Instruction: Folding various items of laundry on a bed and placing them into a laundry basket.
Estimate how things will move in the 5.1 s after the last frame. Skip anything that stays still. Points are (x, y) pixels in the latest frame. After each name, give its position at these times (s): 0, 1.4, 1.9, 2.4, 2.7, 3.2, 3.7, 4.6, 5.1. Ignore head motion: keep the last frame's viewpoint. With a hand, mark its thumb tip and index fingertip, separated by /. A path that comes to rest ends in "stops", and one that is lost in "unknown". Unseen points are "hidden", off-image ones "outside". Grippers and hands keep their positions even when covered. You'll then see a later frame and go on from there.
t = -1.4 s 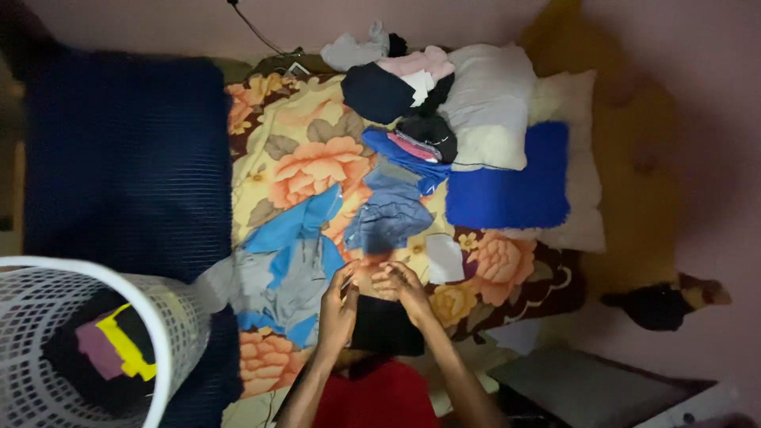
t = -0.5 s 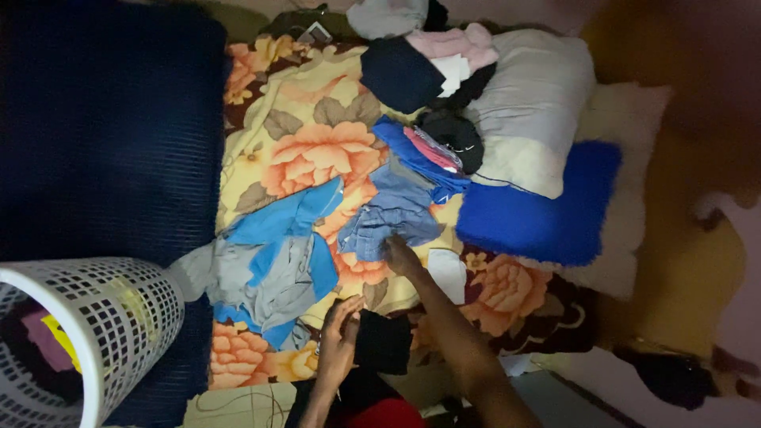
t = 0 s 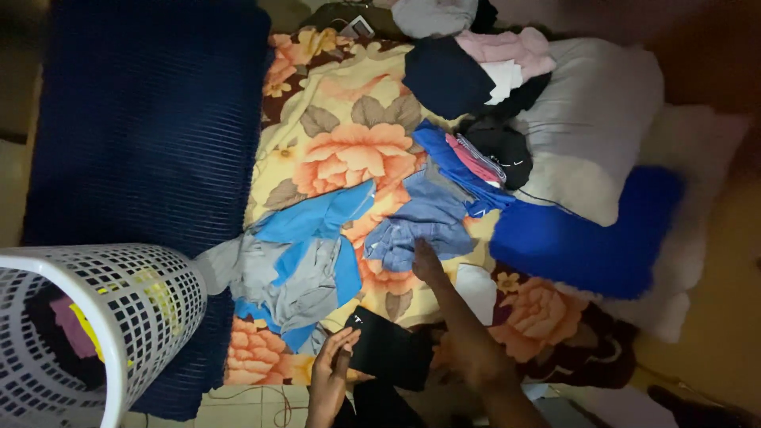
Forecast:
light blue jeans: (421, 226) (316, 326) (210, 383) (292, 381) (320, 391) (328, 354) (325, 353) (325, 334) (315, 363)
left hand: (348, 344)/(352, 331) (249, 378)/(253, 342) outside (286, 397)/(297, 369) (314, 408)/(297, 352) (246, 378)/(204, 347) (243, 375)/(241, 348) (235, 384)/(229, 375) outside/(306, 361)
right hand: (410, 264)/(414, 239) outside outside outside/(321, 396) (354, 402)/(360, 362) (440, 353)/(434, 336) (397, 384)/(414, 350) (416, 368)/(411, 355) (352, 422)/(341, 398)

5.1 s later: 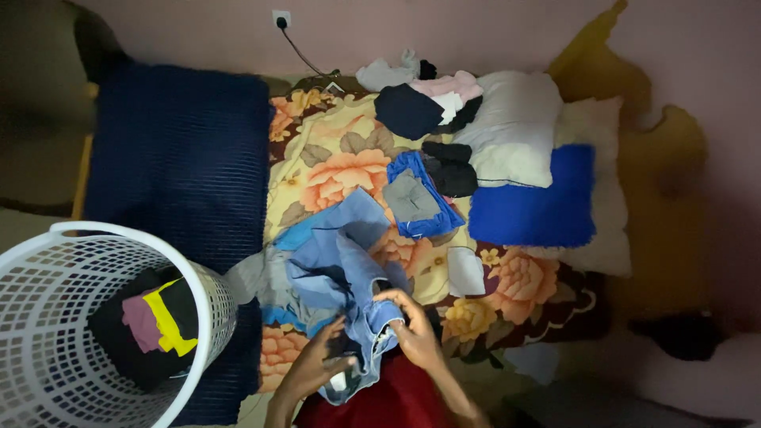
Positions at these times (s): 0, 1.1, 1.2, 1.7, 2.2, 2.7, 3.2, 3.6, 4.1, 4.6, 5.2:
light blue jeans: (353, 291) (359, 295) (359, 298) (361, 308) (352, 319) (352, 286) (334, 73) (350, 242) (353, 291) (353, 306) (341, 254)
left hand: (355, 363)/(343, 314) (330, 351)/(330, 344) (328, 363)/(329, 355) (319, 372)/(318, 361) (270, 381)/(271, 363) (292, 279)/(283, 277) (189, 112)/(185, 112) (298, 310)/(298, 289) (314, 375)/(315, 361) (311, 408)/(312, 394) (285, 255)/(287, 244)
right hand: (388, 319)/(377, 303) (421, 335)/(409, 307) (413, 325)/(413, 308) (439, 340)/(436, 336) (450, 328)/(457, 316) (439, 260)/(446, 252) (499, 135)/(512, 110) (430, 301)/(430, 291) (430, 358)/(427, 360) (445, 368)/(440, 358) (432, 233)/(429, 226)

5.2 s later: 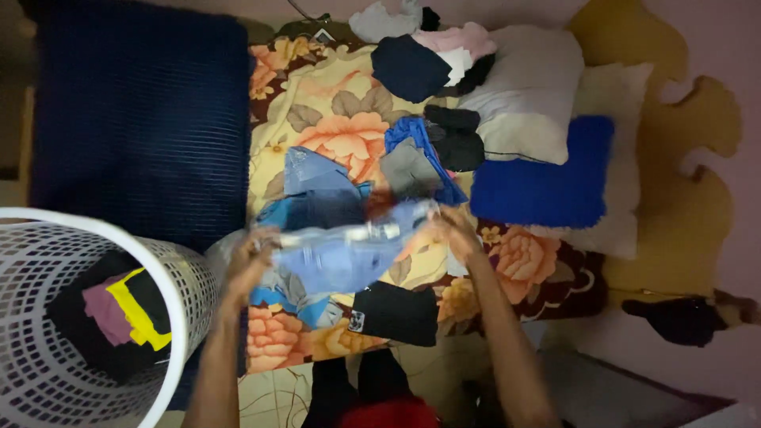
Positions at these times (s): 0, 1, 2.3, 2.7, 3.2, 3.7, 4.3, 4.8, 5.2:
light blue jeans: (337, 244) (343, 200) (378, 341) (363, 275) (336, 206) (338, 273) (341, 302) (352, 278) (354, 263)
left hand: (273, 244)/(275, 232) (340, 255)/(333, 254) (339, 343)/(293, 295) (332, 240)/(310, 206) (315, 290)/(310, 271) (326, 359)/(322, 328) (322, 389)/(327, 373) (329, 287)/(329, 277) (341, 236)/(338, 228)
right hand: (437, 222)/(433, 213) (377, 265)/(373, 261) (431, 326)/(443, 291) (410, 217)/(403, 209) (372, 274)/(371, 269) (370, 336)/(376, 332) (368, 383)/(365, 371) (383, 280)/(383, 276) (348, 305)/(343, 281)

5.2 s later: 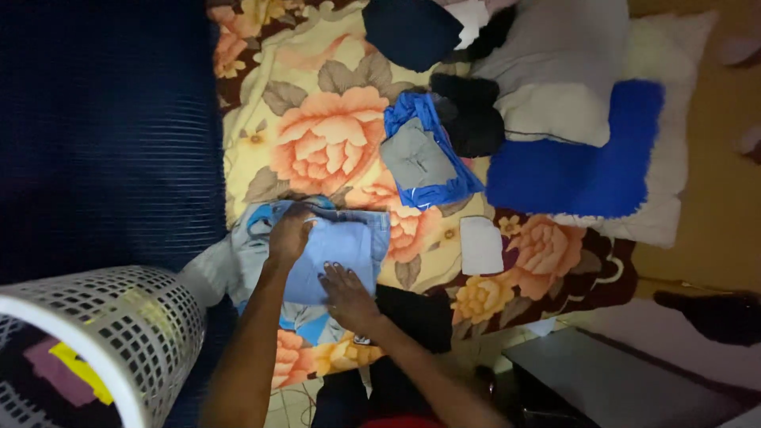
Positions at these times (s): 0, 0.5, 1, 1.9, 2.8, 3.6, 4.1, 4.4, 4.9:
light blue jeans: (333, 256) (335, 239) (331, 241) (333, 311) (377, 347) outside (11, 381) (75, 344) (59, 343)
left hand: (314, 223)/(311, 214) (330, 270)/(328, 245) (299, 271)/(288, 266) (317, 340)/(310, 317) outside/(295, 387) outside outside (147, 337)/(98, 305) (97, 354)/(64, 326)
right hand: (328, 307)/(321, 279) (350, 273)/(344, 248) (367, 263)/(376, 258) (417, 333)/(387, 331) (432, 393)/(402, 382) (137, 420)/outside (9, 396)/(25, 379) (103, 395)/(120, 370) (204, 401)/(200, 384)

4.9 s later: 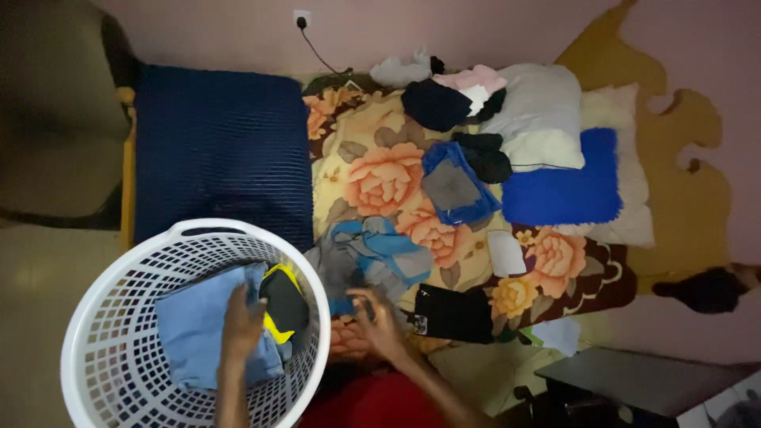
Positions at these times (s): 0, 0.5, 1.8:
white plastic laundry basket: (196, 333) (196, 333) (195, 315)
left hand: (264, 302)/(244, 285) (438, 305)/(439, 290) outside
right hand: (355, 301)/(351, 293) (414, 303)/(407, 283) (282, 283)/(284, 273)

